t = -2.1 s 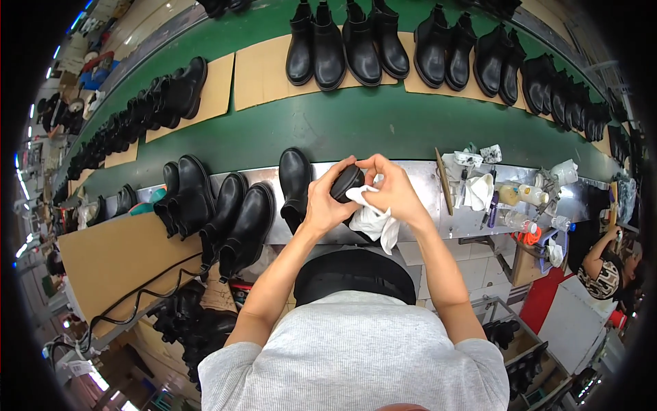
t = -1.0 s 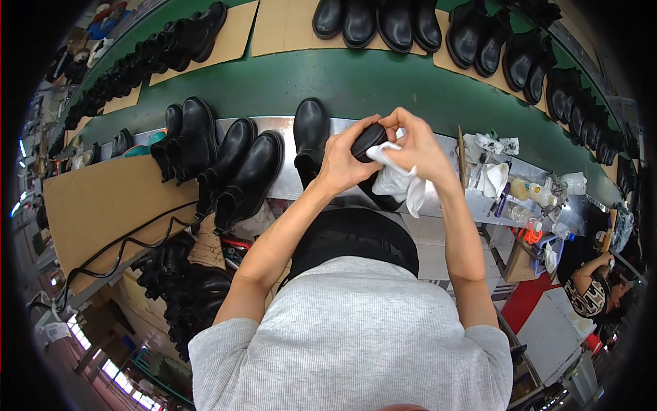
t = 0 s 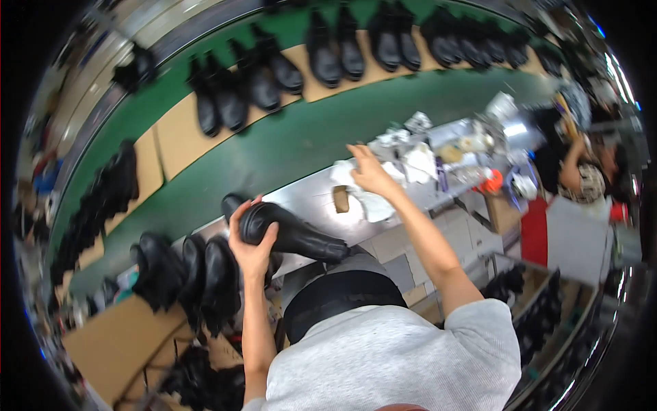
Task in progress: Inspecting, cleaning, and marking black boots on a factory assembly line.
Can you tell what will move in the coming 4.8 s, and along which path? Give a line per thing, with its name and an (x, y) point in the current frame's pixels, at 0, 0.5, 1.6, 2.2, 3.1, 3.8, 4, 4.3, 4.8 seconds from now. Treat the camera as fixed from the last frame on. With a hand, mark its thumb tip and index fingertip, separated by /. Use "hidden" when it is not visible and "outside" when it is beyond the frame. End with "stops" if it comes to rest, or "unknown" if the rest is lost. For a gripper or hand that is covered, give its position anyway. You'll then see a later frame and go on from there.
black ankle boot: (287, 232) (306, 222) (292, 219) (292, 222) (298, 220) (290, 229) (313, 209) (317, 201) (290, 179)
black ankle boot: (235, 209) (235, 209) (235, 209) (235, 209) (235, 209) (235, 209) (235, 209) (259, 227) (256, 207)
small white cloth: (420, 164) (424, 169) (478, 153) (315, 212) (314, 197) (413, 161) (426, 174) stops
left hand: (278, 225)/(254, 203) (295, 207)/(277, 185) (290, 204)/(272, 181) (300, 208)/(279, 181) (300, 205)/(277, 181) (273, 195)/(265, 176) (237, 185)/(247, 174) (247, 230)/(253, 232) (252, 214)/(239, 201)
right hand: (355, 167)/(351, 149) (431, 155)/(434, 151) (481, 154)/(489, 144) (301, 207)/(287, 185) (294, 187)/(287, 181) (399, 159)/(400, 136) (330, 198)/(311, 201) (320, 198)/(298, 202) (305, 166)/(308, 148)

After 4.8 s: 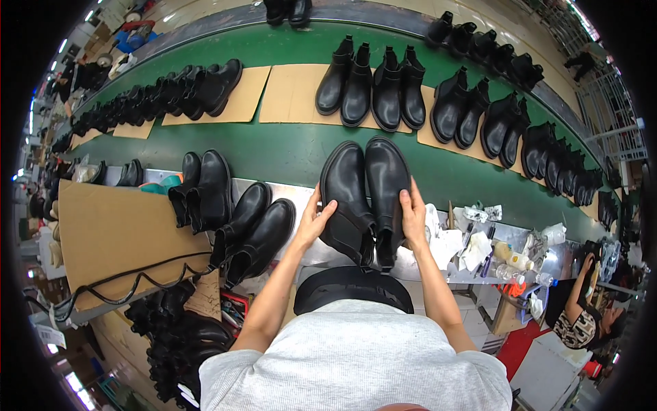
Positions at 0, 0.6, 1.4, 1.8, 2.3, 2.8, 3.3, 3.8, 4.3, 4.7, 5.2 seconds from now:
black ankle boot: (387, 195) (379, 156) (367, 218) (398, 224) (400, 221) (356, 216) (305, 143) (261, 92) stops
black ankle boot: (346, 200) (344, 153) (328, 217) (322, 223) (312, 215) (321, 207) (276, 139) (234, 97) stops
black ankle boot: (334, 78) (334, 78) (334, 78) (334, 78) (334, 78) (334, 78) (334, 78) (334, 78) (334, 78) (325, 72) (375, 176)
black ankle boot: (356, 87) (356, 87) (356, 87) (356, 87) (356, 87) (356, 87) (356, 87) (356, 87) (356, 87) (348, 94) (332, 178)
left hand: (335, 203)/(322, 184) (320, 159)/(330, 173) (342, 206)/(313, 181) (331, 188)/(339, 188) (316, 177)/(324, 170) (341, 245)/(329, 237) (262, 135)/(267, 130) (199, 124)/(216, 130) (174, 158)/(198, 170) (346, 70)/(342, 65) (365, 209)/(361, 205)
right hand: (405, 193)/(408, 179) (404, 156)/(380, 168) (357, 206)/(383, 197) (395, 201)/(382, 201) (399, 191)/(386, 192) (446, 250)/(439, 236) (565, 302)/(548, 324) (566, 275)/(546, 295) (545, 197)/(532, 202) (385, 207)/(379, 202) (412, 175)/(403, 168)

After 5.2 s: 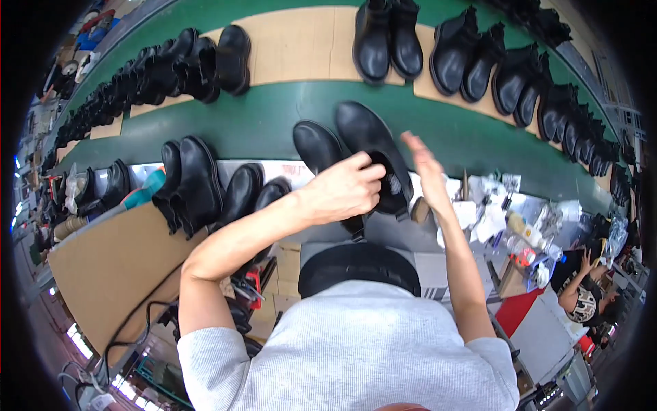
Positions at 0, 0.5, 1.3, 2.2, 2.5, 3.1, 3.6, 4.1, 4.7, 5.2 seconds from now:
black ankle boot: (374, 154) (366, 191) (374, 224) (435, 223) (404, 197) (362, 149) (364, 187) (363, 190) (396, 257) (394, 256)
black ankle boot: (323, 159) (330, 193) (339, 180) (351, 226) (352, 219) (317, 157) (326, 191) (329, 189) (310, 252) (319, 245)
left hand: (363, 202)/(358, 197) (297, 167)/(313, 183) (349, 213)/(369, 200) (380, 227)/(387, 208) (321, 227)/(312, 194) (295, 181)/(312, 179) (305, 192)/(321, 183) (336, 166)/(305, 147) (323, 230)/(346, 218) (339, 213)/(346, 190)
right hand: (419, 152)/(407, 138) (374, 183)/(387, 179) (424, 200)/(403, 182) (457, 193)/(425, 181) (426, 174)/(420, 168) (393, 150)/(371, 156) (385, 185)/(369, 187) (354, 171)/(380, 153) (392, 232)/(366, 197) (400, 220)/(383, 218)

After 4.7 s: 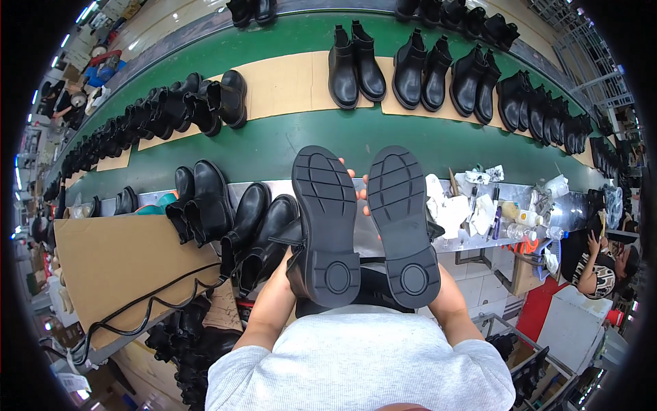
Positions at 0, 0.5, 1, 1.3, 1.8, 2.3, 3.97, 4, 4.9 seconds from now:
black ankle boot: (403, 224) (401, 238) (406, 237) (410, 239) (390, 172) (383, 165) (394, 166) stops
black ankle boot: (324, 224) (329, 236) (322, 230) (326, 219) (330, 207) stops
purple and white marking pen: (497, 222) (497, 222) (497, 222) (497, 222) (497, 222) (493, 221) (476, 193) (476, 194) (469, 198)
left hand: (335, 199)/(353, 194) (346, 199)/(349, 188) (340, 189)/(335, 177) (346, 212)/(333, 181) (373, 189)/(397, 187) (369, 186)/(395, 184) (380, 182)/(401, 185) (381, 182)/(402, 186) (386, 178)/(387, 184)
right hand: (395, 201)/(367, 181) (400, 205)/(385, 208) (405, 201)/(388, 207) (407, 200)/(394, 213) (483, 207)/(482, 203) (484, 232)/(486, 234) (442, 192)/(441, 187) (443, 192)/(442, 187) (436, 198)/(437, 194)

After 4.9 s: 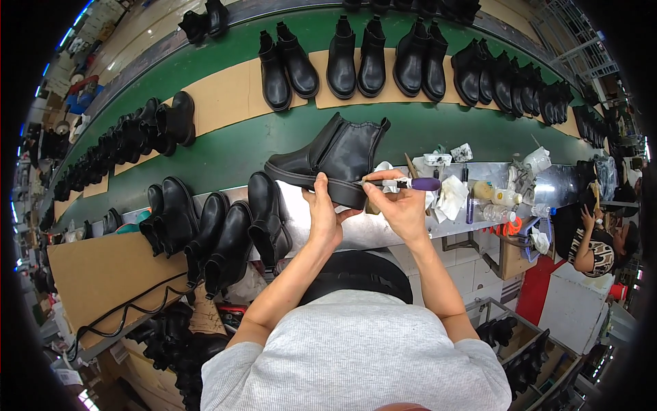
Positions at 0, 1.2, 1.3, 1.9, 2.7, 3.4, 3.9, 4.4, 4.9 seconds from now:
black ankle boot: (331, 160) (327, 163) (325, 165) (336, 170) (335, 233) (340, 233) (332, 227) stops
large stained white cloth: (386, 173) (386, 173) (410, 195) (413, 187) (492, 235) (492, 232) (364, 281) stops
purple and white marking pen: (408, 184) (470, 209) stops
left hand: (320, 174)/(328, 178) (298, 155)/(314, 170) (296, 157)/(313, 173) (310, 162)/(327, 178) (317, 216)/(313, 211) (315, 213)/(312, 226) (325, 218)/(317, 227) (331, 217)/(321, 220) (330, 218)/(320, 222)
right hand: (370, 188)/(372, 183) (419, 220)/(428, 203) (402, 224)/(418, 195) (422, 196)/(419, 191) (513, 217)/(506, 215) (514, 215)/(507, 210) (339, 258)/(345, 247) stops

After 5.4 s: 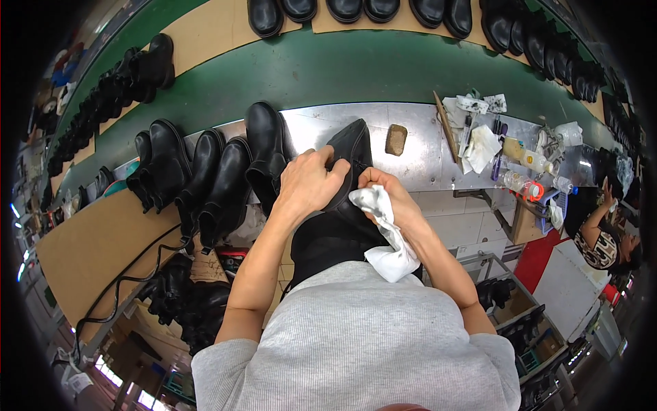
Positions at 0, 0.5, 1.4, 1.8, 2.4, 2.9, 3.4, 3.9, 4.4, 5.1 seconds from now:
black ankle boot: (347, 167) (348, 171) (348, 167) (346, 168) (344, 172) (349, 172) (356, 183) (363, 184) (362, 182) (361, 178)
large stained white cloth: (384, 234) (378, 234) (374, 241) (378, 235) (375, 236) (372, 227) (421, 154) stops
small white cloth: (481, 148) (481, 148) (481, 148) (481, 148) (481, 148) (481, 148) (478, 149) (537, 163) (520, 160) (462, 184)
right hand: (353, 196)/(361, 191) (358, 188)/(361, 187) (348, 209)/(358, 199) (352, 201)/(359, 195) (349, 200)/(356, 196) (358, 176)/(364, 176) (480, 138)/(498, 133) (534, 178)/(531, 168) (539, 157)/(542, 153) (454, 161)/(453, 140)

